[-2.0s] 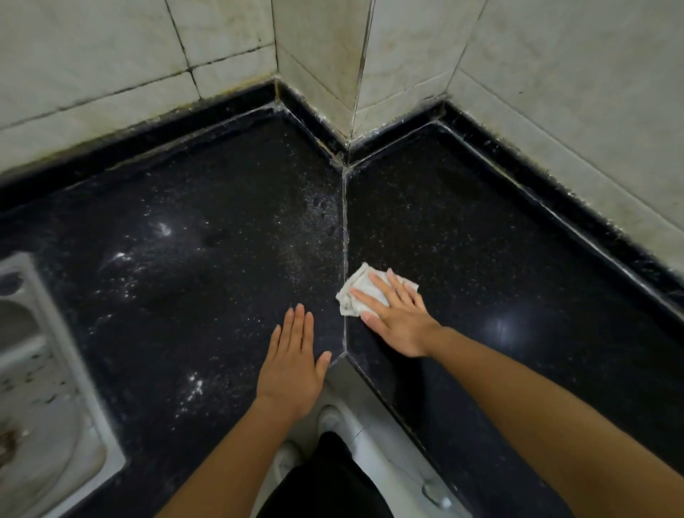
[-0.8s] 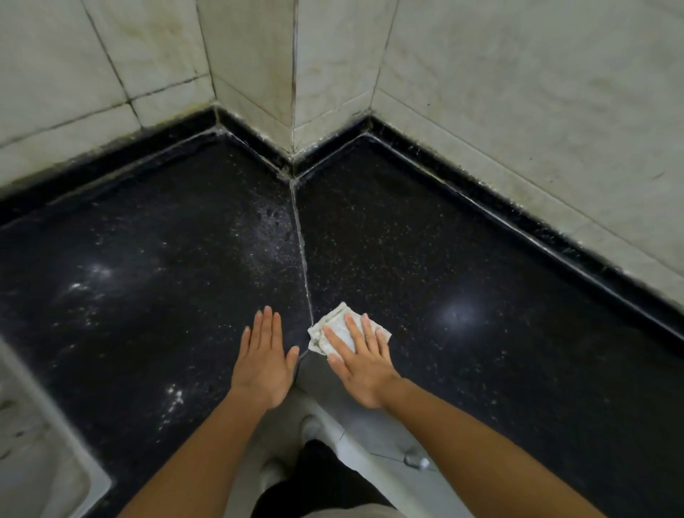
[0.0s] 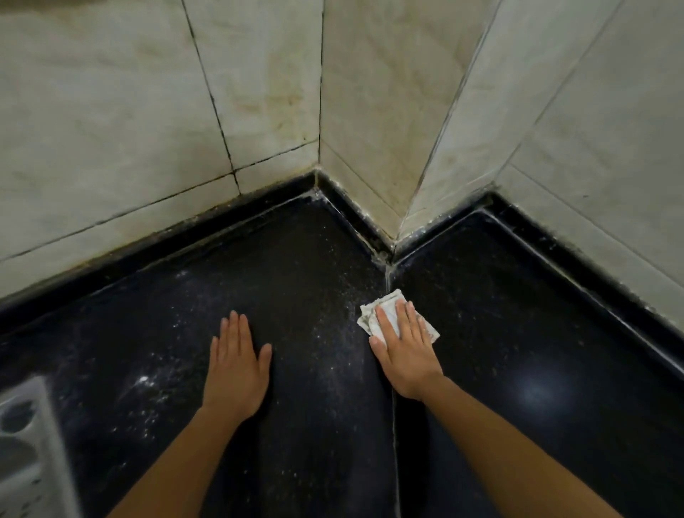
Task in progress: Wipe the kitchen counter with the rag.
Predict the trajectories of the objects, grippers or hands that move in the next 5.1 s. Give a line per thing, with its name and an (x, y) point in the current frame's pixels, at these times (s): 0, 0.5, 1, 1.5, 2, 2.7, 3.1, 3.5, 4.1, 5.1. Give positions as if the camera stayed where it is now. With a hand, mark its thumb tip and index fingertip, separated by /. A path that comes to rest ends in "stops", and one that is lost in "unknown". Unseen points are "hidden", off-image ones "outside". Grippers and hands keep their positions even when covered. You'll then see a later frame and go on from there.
white rag: (395, 318) (368, 281) (328, 226) (329, 250) (330, 253) (290, 258) (291, 284) (307, 211) (232, 295) (218, 255)
left hand: (266, 340)/(237, 311) (223, 310)/(189, 295) (222, 308)/(187, 291) (223, 308)/(189, 291) (223, 307)/(189, 291) (222, 306)/(186, 290) (221, 307)/(186, 291) (220, 306)/(184, 289) (166, 328)/(128, 312) (84, 380)/(27, 374)
right hand: (374, 336)/(380, 303) (344, 303)/(355, 269) (306, 246)/(318, 216) (309, 279)/(312, 245) (317, 270)/(312, 250) (282, 276)/(271, 255) (289, 305)/(273, 287) (288, 220)/(295, 202) (225, 320)/(209, 298) (194, 269)/(201, 242)

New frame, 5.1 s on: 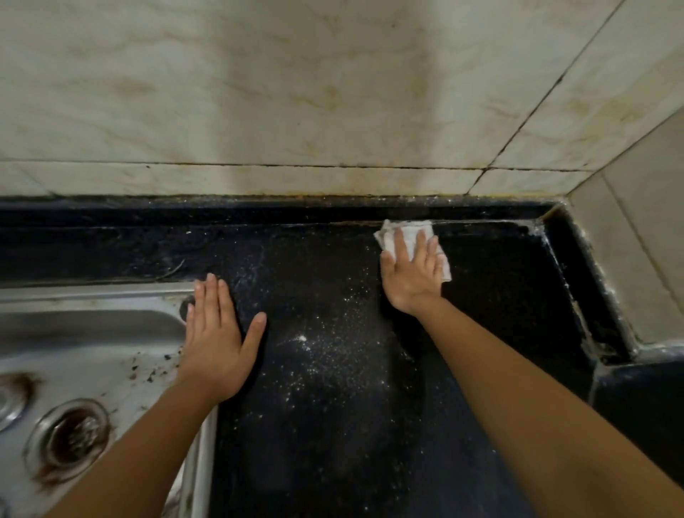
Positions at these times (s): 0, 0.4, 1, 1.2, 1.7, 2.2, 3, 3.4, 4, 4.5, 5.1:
white rag: (413, 248) (358, 266) (479, 257) (385, 248) (297, 266) (467, 291) (400, 301) (454, 315) (287, 300) (265, 261) (264, 370)
left hand: (261, 313)/(218, 277) (262, 315)/(220, 277) (266, 316)/(218, 276) (265, 315)/(217, 276) (257, 315)/(219, 277) (256, 316)/(219, 279) (253, 315)/(219, 279) (252, 314)/(219, 278) (213, 347)/(210, 311) (210, 347)/(209, 311) (204, 356)/(203, 319)
right hand: (385, 250)/(400, 225) (348, 287)/(338, 256) (452, 249)/(475, 239) (357, 249)/(375, 224) (288, 289)/(275, 260) (442, 292)/(455, 268) (385, 320)/(384, 285) (422, 312)/(445, 289) (271, 324)/(268, 286) (245, 285)/(243, 252) (261, 400)/(236, 369)

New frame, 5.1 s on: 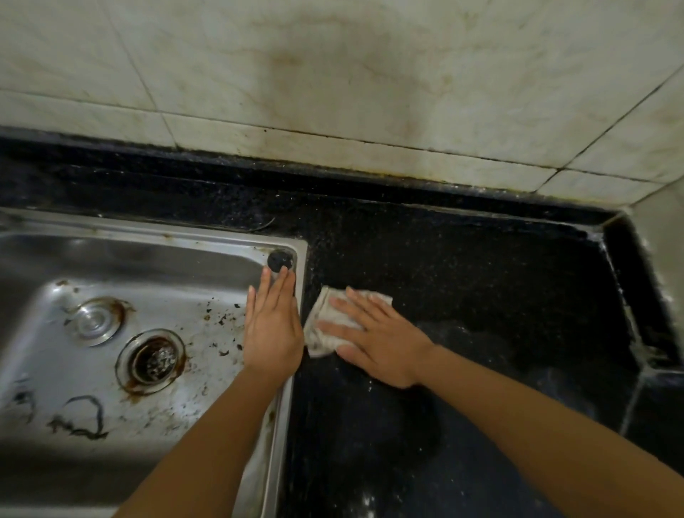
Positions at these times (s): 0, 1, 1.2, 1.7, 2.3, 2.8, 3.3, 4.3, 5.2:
white rag: (342, 318) (554, 378) (565, 442) (560, 473) (565, 441) (587, 437) (512, 430) (476, 393) (468, 344)
left hand: (290, 300)/(289, 270) (351, 376)/(316, 333) (349, 400)/(312, 355) (350, 409)/(312, 364) (354, 411)/(315, 364) stops
right hand: (338, 343)/(318, 315) (530, 387)/(537, 356) (538, 452)/(544, 412) (536, 486)/(539, 440) (537, 454)/(543, 413) (561, 449)/(565, 410) (486, 455)/(486, 408) (450, 418)/(450, 374) (444, 363)/(448, 327)

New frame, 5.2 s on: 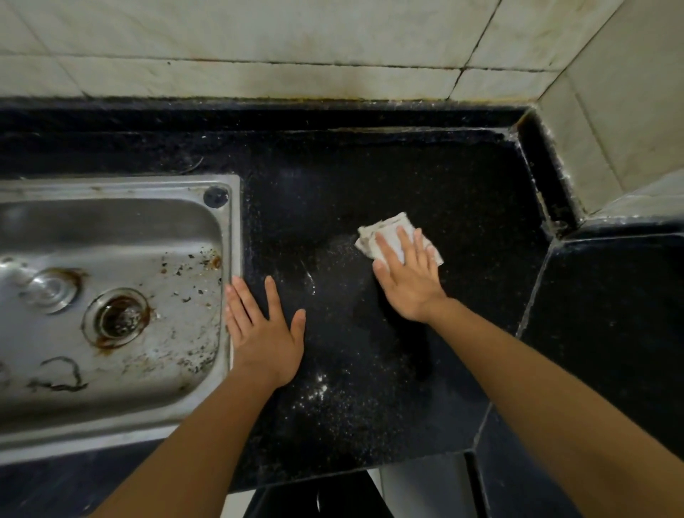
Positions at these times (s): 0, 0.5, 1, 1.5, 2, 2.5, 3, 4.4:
white rag: (397, 241) (375, 278) (358, 229) (314, 312) (292, 247) (354, 312) (505, 371) (436, 397)
left hand: (299, 306)/(261, 274) (298, 305)/(260, 273) (296, 305)/(258, 273) (250, 362)/(217, 323) (253, 360)/(221, 321) (249, 375)/(226, 334) (260, 382)/(227, 339) (259, 386)/(229, 340)
right hand: (377, 261)/(379, 231) (369, 301)/(354, 273) (340, 251)/(340, 222) (311, 337)/(291, 309) (274, 272)/(271, 240) (342, 337)/(331, 305) (486, 390)/(500, 365) (417, 395)/(439, 358)

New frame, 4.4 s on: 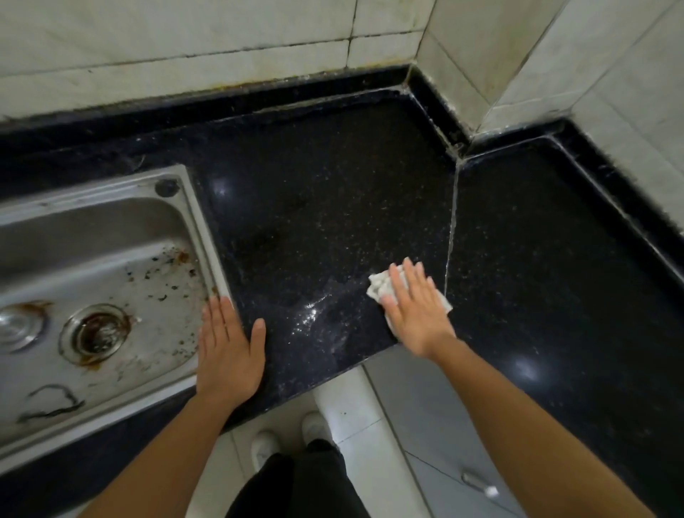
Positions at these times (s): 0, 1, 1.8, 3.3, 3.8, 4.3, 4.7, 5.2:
white rag: (404, 290) (424, 266) (382, 244) (270, 290) (313, 346) (311, 356) (341, 340) (291, 332)
left hand: (259, 319)/(220, 295) (254, 320)/(220, 296) (248, 333)/(222, 302) (215, 354)/(194, 324) stops
right hand: (389, 293)/(398, 263) (406, 259)/(423, 239) (371, 243)/(371, 219) (252, 301)/(248, 269) (299, 360)/(291, 316) (288, 363)/(302, 330) (327, 343)/(328, 306) (277, 352)/(267, 316)

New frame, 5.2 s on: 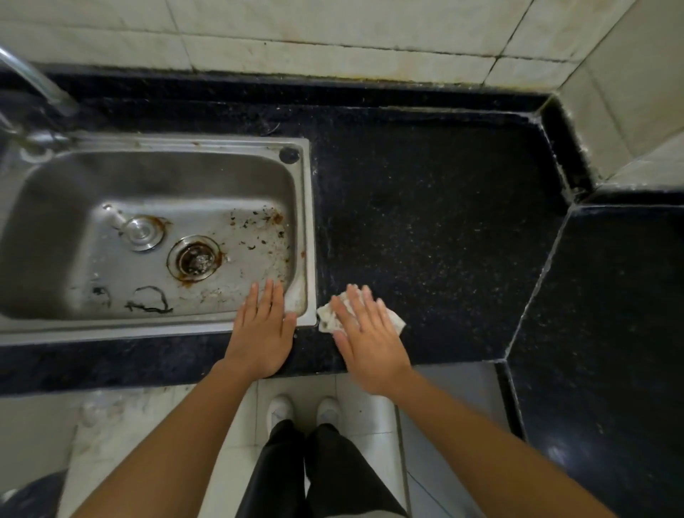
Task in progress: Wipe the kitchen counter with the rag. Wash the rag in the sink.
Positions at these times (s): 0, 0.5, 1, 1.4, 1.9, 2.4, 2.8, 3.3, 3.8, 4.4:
white rag: (358, 315) (345, 195) (352, 281) (349, 335) (217, 220) (96, 152) (93, 154) (90, 163) (110, 177) (123, 182)
left hand: (291, 309)/(277, 278) (290, 308)/(277, 277) (291, 309)/(277, 279) (269, 316)/(273, 287) (127, 228)/(137, 208) (65, 120)/(37, 87) (57, 135)/(41, 103) (47, 158)/(49, 126) (96, 154)/(108, 160) (88, 155)/(96, 165)
right hand: (342, 328)/(341, 294) (328, 198)/(331, 175) (332, 291)/(334, 262) (327, 331)/(340, 306) (206, 222)/(226, 205) (86, 152)/(105, 145) (87, 154)/(102, 147) (88, 167)/(96, 158) (104, 156)/(103, 162) (135, 169)/(142, 168)

